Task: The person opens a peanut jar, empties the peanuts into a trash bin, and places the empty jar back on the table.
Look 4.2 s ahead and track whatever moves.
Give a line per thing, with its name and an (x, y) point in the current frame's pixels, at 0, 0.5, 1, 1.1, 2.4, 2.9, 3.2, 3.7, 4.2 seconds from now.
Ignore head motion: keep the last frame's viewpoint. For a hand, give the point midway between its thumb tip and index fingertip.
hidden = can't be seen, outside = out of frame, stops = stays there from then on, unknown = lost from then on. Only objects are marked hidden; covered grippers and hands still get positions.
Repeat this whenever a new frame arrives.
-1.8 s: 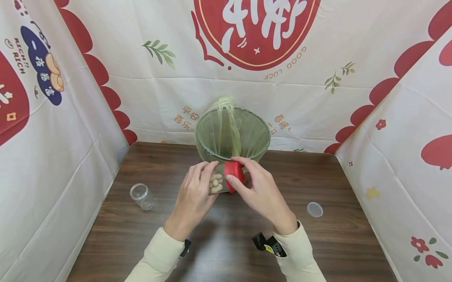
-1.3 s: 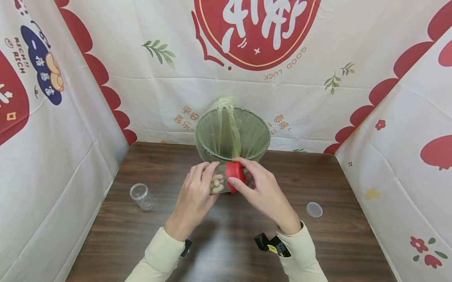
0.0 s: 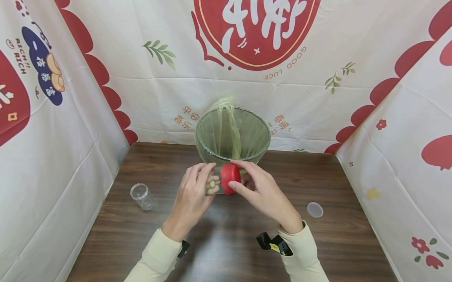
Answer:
red jar lid: (230, 179) (228, 180) (228, 179) (228, 179) (231, 182) (234, 183) (237, 181) (247, 172) (273, 152)
left hand: (221, 176) (220, 177) (219, 177) (219, 177) (222, 179) (224, 185) (224, 184) (221, 181) (220, 180)
right hand: (237, 174) (236, 176) (237, 176) (237, 177) (237, 178) (238, 182) (242, 180) (253, 172) (281, 148)

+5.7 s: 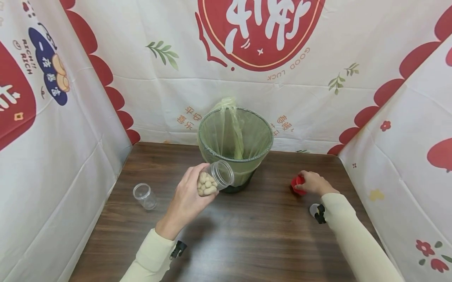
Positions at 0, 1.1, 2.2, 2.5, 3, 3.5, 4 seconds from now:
clear plastic peanut jar: (214, 179) (206, 170) (206, 137) (205, 126) (210, 115) (213, 108) (218, 109)
bunch of peanuts: (206, 184) (199, 177) (197, 143) (196, 131) (201, 121) (205, 115) (209, 115)
left hand: (221, 179) (213, 171) (209, 137) (209, 127) (212, 117) (214, 112) (217, 110)
right hand: (306, 182) (307, 176) (278, 120) (272, 118) stops

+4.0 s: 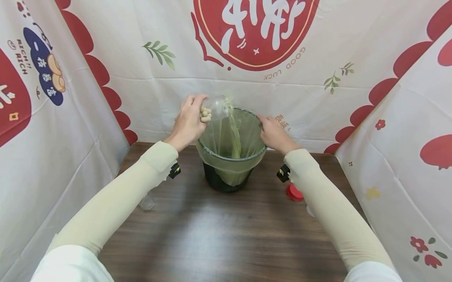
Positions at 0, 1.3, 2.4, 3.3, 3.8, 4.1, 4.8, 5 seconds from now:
clear plastic peanut jar: (215, 108) (225, 112) (226, 100) (225, 110) (231, 96) (232, 100) (232, 116) (230, 111)
bunch of peanuts: (206, 114) (234, 128) hidden hidden hidden hidden hidden hidden
left hand: (213, 110) (227, 104) (225, 92) (225, 104) (229, 89) (230, 91) (231, 104) (228, 102)

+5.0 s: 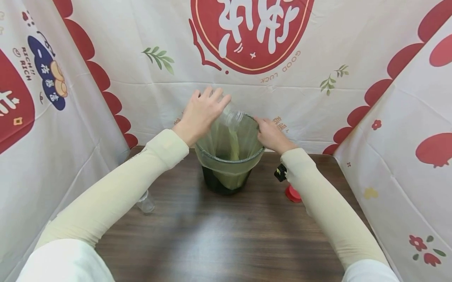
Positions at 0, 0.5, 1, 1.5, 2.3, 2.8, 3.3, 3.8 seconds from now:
clear plastic peanut jar: (227, 114) (219, 104) (214, 100) (213, 105) (188, 129) (180, 152) (175, 173) (170, 193)
left hand: (225, 105) (218, 98) (213, 92) (215, 106) (195, 129) (188, 154) (184, 174) (180, 193)
right hand: (263, 123) (265, 122) (271, 115) (270, 120) (275, 140) (276, 149) (278, 163) (277, 179)

